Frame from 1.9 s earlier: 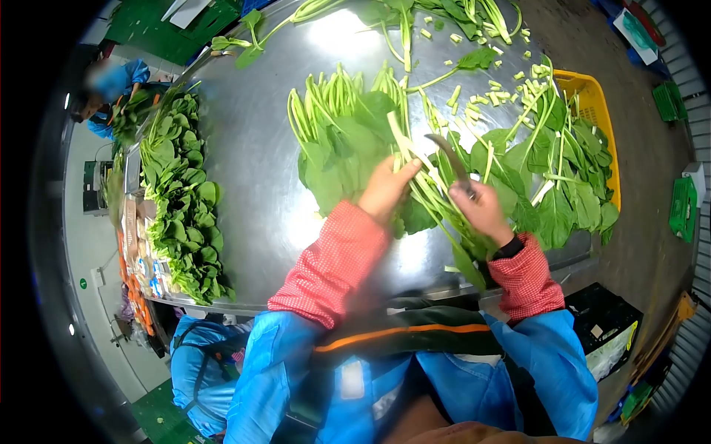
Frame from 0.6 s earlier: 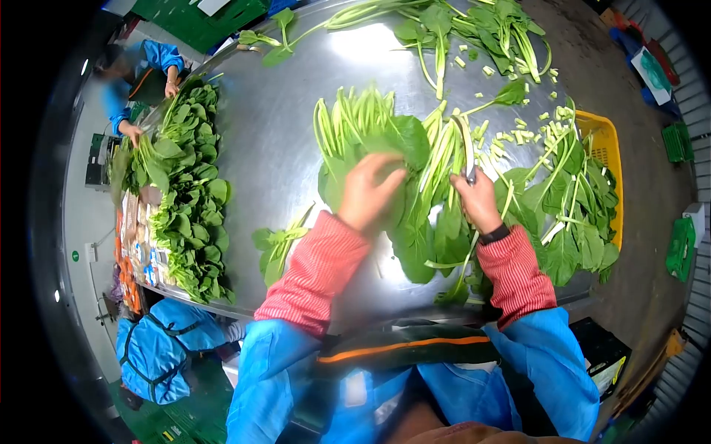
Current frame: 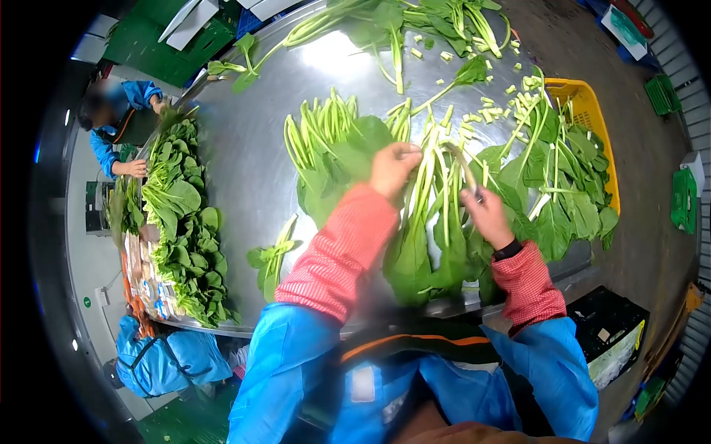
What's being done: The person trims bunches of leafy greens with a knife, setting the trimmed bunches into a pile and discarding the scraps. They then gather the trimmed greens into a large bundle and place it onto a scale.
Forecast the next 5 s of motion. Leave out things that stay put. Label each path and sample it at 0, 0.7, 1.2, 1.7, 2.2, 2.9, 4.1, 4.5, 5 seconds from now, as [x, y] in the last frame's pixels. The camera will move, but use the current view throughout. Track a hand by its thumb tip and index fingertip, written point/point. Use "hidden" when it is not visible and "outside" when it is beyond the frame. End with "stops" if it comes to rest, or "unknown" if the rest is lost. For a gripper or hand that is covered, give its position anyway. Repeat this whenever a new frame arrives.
curved knife: [465, 170] [480, 169] [475, 169] [442, 130] [407, 103] [430, 147] [329, 128] [313, 131] [372, 164]
leafy green stalk: [416, 216] [424, 231] [418, 248] [368, 236] [350, 236] [382, 242] [208, 256] [249, 261] [249, 261]
leafy green stalk: hidden hidden hidden [401, 145] [390, 171] [411, 229] [210, 252] hidden hidden
left hand: [420, 155]/[420, 149] [443, 178]/[439, 165] [435, 208]/[438, 185] [353, 195]/[374, 183] [343, 180]/[347, 172] [417, 184]/[415, 165] [244, 215]/[235, 201] [281, 186]/[264, 170] [336, 128]/[344, 127]
right hand: [464, 194]/[461, 196] [482, 189]/[487, 191] [467, 202]/[468, 193] [447, 157]/[462, 151] [405, 125]/[408, 123] [459, 162]/[466, 157] [339, 151]/[351, 141] [323, 151]/[328, 142] [376, 196]/[372, 178]

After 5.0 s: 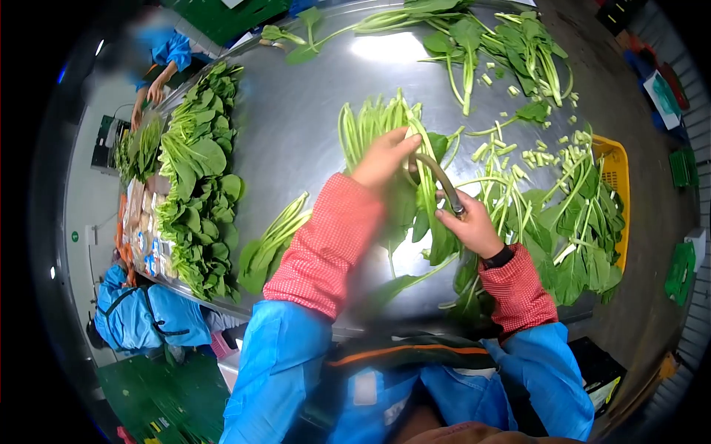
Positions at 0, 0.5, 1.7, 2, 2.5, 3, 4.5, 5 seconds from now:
curved knife: [442, 181] [489, 171] [428, 116] [461, 160] [520, 159] [455, 130] [485, 164] [431, 121]
leafy green stalk: [425, 178] [432, 238] [383, 191] [422, 195] [439, 232] [268, 199] hidden hidden
leafy green stalk: hidden hidden [432, 157] [448, 169] [464, 248] [271, 203] [265, 226] [265, 226]
leafy green stalk: hidden hidden hidden hidden [461, 162] [433, 188] [453, 239] [403, 230]
left hand: [419, 136]/[422, 136] [455, 206]/[456, 185] [388, 139]/[386, 135] [450, 143]/[445, 130] [471, 194]/[470, 181] [296, 184]/[287, 171] [452, 208]/[451, 211] [417, 204]/[416, 203]
right hand: [439, 214]/[437, 194] [494, 196]/[496, 194] [430, 142]/[437, 141] [463, 184]/[468, 174] [520, 183]/[520, 185] [454, 152]/[465, 153] [477, 208]/[479, 205] [423, 144]/[432, 149]

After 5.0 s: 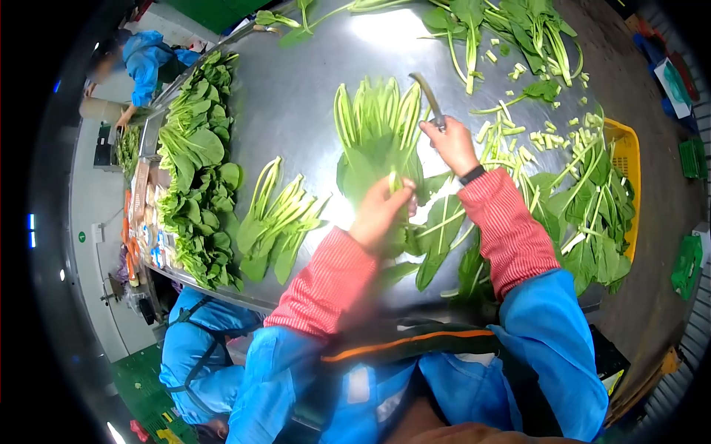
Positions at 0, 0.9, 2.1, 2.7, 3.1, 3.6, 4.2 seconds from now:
curved knife: [430, 100] [486, 132] [377, 120] [454, 156] [465, 118] [469, 188] [438, 161]
leafy green stalk: [398, 220] [416, 218] hidden hidden hidden hidden hidden
leafy green stalk: [411, 144] [455, 201] [266, 213] hidden hidden hidden hidden
leafy green stalk: hidden hidden hidden [408, 170] [402, 198] [426, 242] [450, 252]
left hand: [414, 191]/[414, 188] [449, 152]/[446, 135] [311, 188]/[286, 163] [361, 113]/[339, 109] [404, 190]/[411, 170] [448, 214]/[457, 194] [461, 237]/[449, 190]
right hand: [422, 124]/[433, 130] [482, 167]/[487, 158] [379, 141]/[398, 136] [448, 179]/[457, 176] [451, 157]/[455, 138] [495, 198]/[499, 192] [444, 198]/[450, 204]

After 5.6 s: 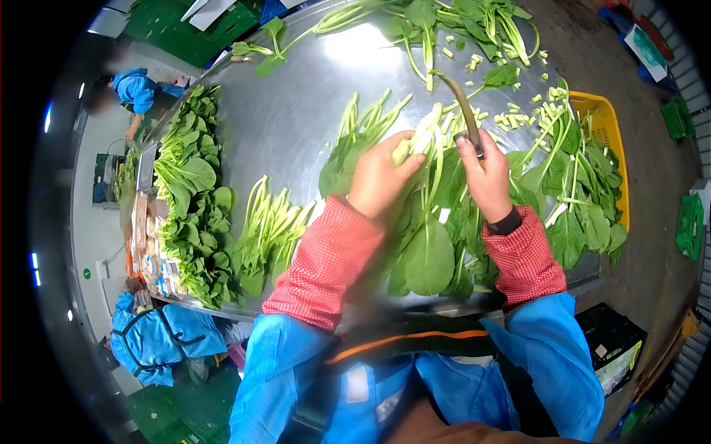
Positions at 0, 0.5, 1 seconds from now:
curved knife: [465, 111] [486, 127] [444, 127]
leafy green stalk: [389, 216] [391, 227] [409, 239]
leafy green stalk: [424, 194] [425, 216] [432, 240]
left hand: [421, 156]/[412, 139] [427, 183]/[425, 171] [444, 204]/[434, 157]
right hand: [457, 142]/[463, 139] [476, 165]/[476, 155] [439, 177]/[450, 178]

